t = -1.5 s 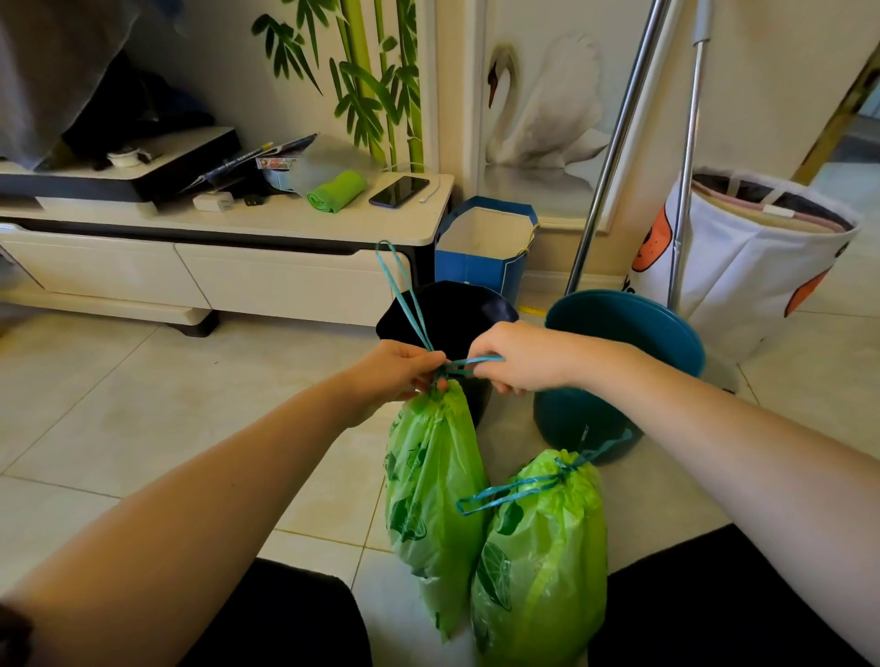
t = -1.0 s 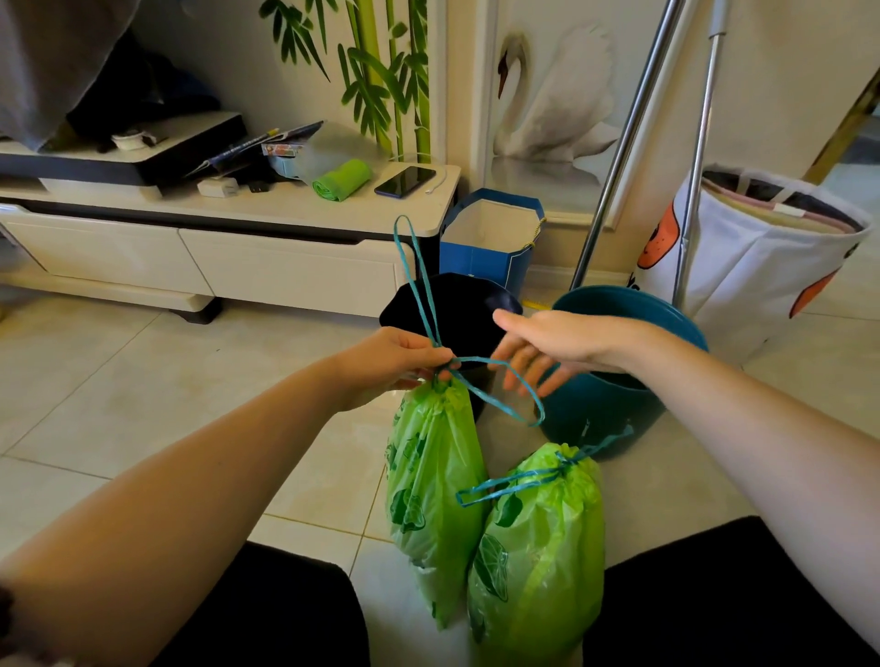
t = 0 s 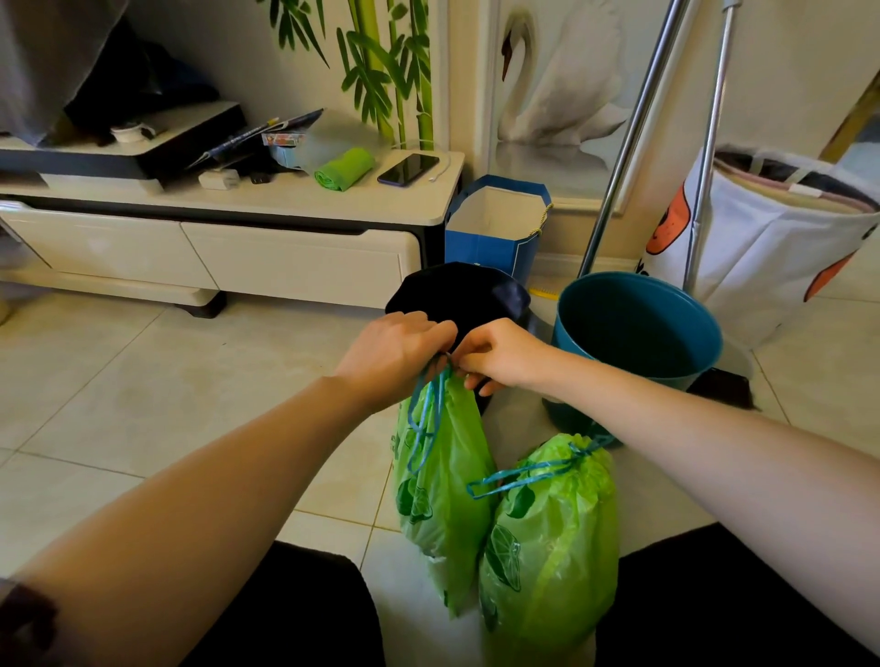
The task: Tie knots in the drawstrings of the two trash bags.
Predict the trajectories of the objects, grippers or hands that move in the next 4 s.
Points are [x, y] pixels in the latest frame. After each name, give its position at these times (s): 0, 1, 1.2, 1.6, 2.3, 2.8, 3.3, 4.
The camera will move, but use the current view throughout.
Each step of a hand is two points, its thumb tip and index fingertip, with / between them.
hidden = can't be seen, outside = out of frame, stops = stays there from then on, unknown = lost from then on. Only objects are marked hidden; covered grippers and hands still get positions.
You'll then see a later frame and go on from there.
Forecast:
left hand: [439, 353]/[435, 351] [451, 367]/[443, 359] [453, 369]/[446, 362] [449, 368]/[438, 361] [441, 372]/[436, 371] [374, 308]/[378, 325] [323, 355]/[329, 360] [363, 259]/[373, 263]
right hand: [458, 357]/[449, 362] [457, 354]/[452, 351] [457, 347]/[446, 344] [487, 341]/[484, 335] [523, 297]/[514, 299] [521, 321]/[519, 331] [544, 333]/[546, 342] [506, 292]/[483, 278]

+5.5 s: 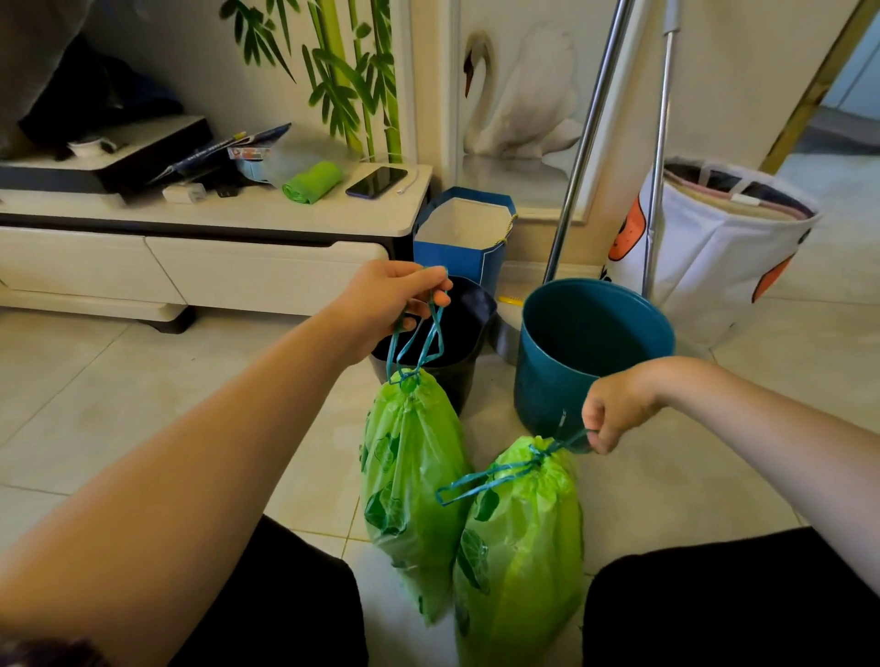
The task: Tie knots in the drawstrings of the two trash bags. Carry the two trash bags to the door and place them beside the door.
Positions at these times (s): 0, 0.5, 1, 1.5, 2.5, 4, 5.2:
slim green drawstring trash bag: [415, 488] [412, 488] [409, 490] [408, 489] [422, 440] outside hidden
fuller green drawstring trash bag: [520, 553] [514, 541] [511, 543] [512, 553] [519, 434] outside hidden
left hand: [443, 270]/[452, 290] [436, 271]/[446, 293] [424, 271]/[434, 290] [415, 273]/[424, 289] [445, 261]/[456, 270] outside unknown
right hand: [597, 452]/[594, 449] [517, 356]/[532, 362] [474, 427]/[437, 358] [476, 484]/[444, 441] [514, 285]/[517, 285] unknown

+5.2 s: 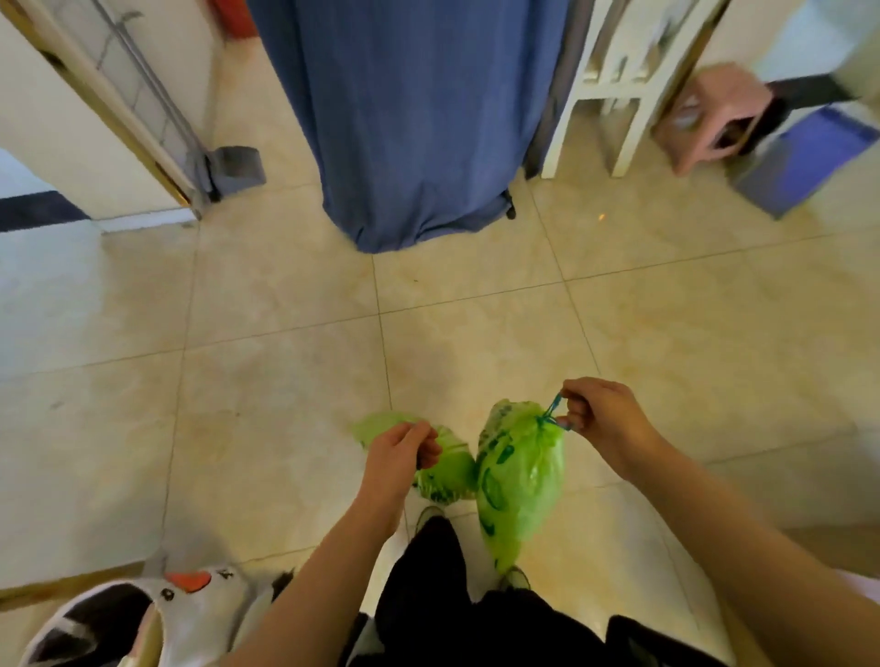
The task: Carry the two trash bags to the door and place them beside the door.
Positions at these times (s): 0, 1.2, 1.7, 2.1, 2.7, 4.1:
slim green drawstring trash bag: [429, 459] [820, 199] outside outside outside outside
fuller green drawstring trash bag: [518, 477] [876, 247] outside outside outside outside
left hand: [425, 429]/[439, 442] [828, 158]/[843, 163] outside outside outside outside
right hand: [563, 387]/[564, 400] outside outside outside outside outside

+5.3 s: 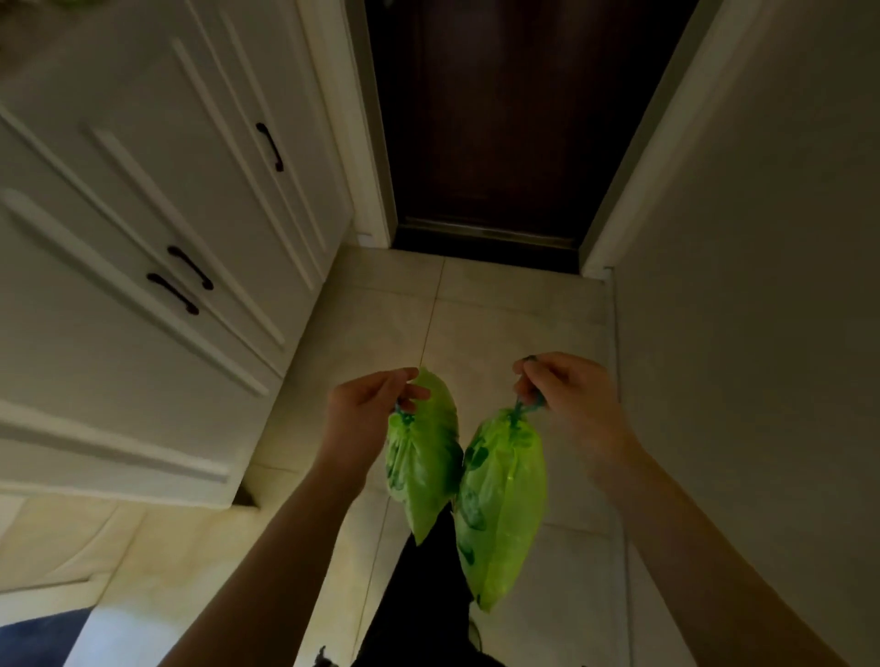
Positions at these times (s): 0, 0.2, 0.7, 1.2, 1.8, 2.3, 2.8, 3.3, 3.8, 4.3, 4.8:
slim green drawstring trash bag: [424, 457] [432, 456] [453, 239] [444, 153] [394, 131] [376, 149] [378, 189] [375, 199] [365, 198] stops
fuller green drawstring trash bag: [502, 499] [508, 493] [511, 234] [493, 139] [431, 122] [404, 131] [396, 168] [397, 190] stops
left hand: [398, 373]/[419, 371] [427, 381]/[448, 382] [448, 196]/[462, 188] [425, 130]/[434, 130] [395, 127]/[403, 126] [377, 149]/[382, 151] [375, 192]/[377, 194] [360, 196]/[363, 197] [352, 177]/[352, 180] [349, 171]/[333, 178] [359, 182]/[360, 185]
right hand: [532, 365]/[515, 370] [548, 358]/[530, 365] [527, 160]/[518, 162] [492, 90]/[485, 96] [431, 94]/[429, 102] [393, 117]/[396, 124] [386, 165]/[389, 172] [391, 168]/[392, 170] [382, 145]/[385, 151] [384, 155]/[385, 157] [390, 158]/[391, 162]

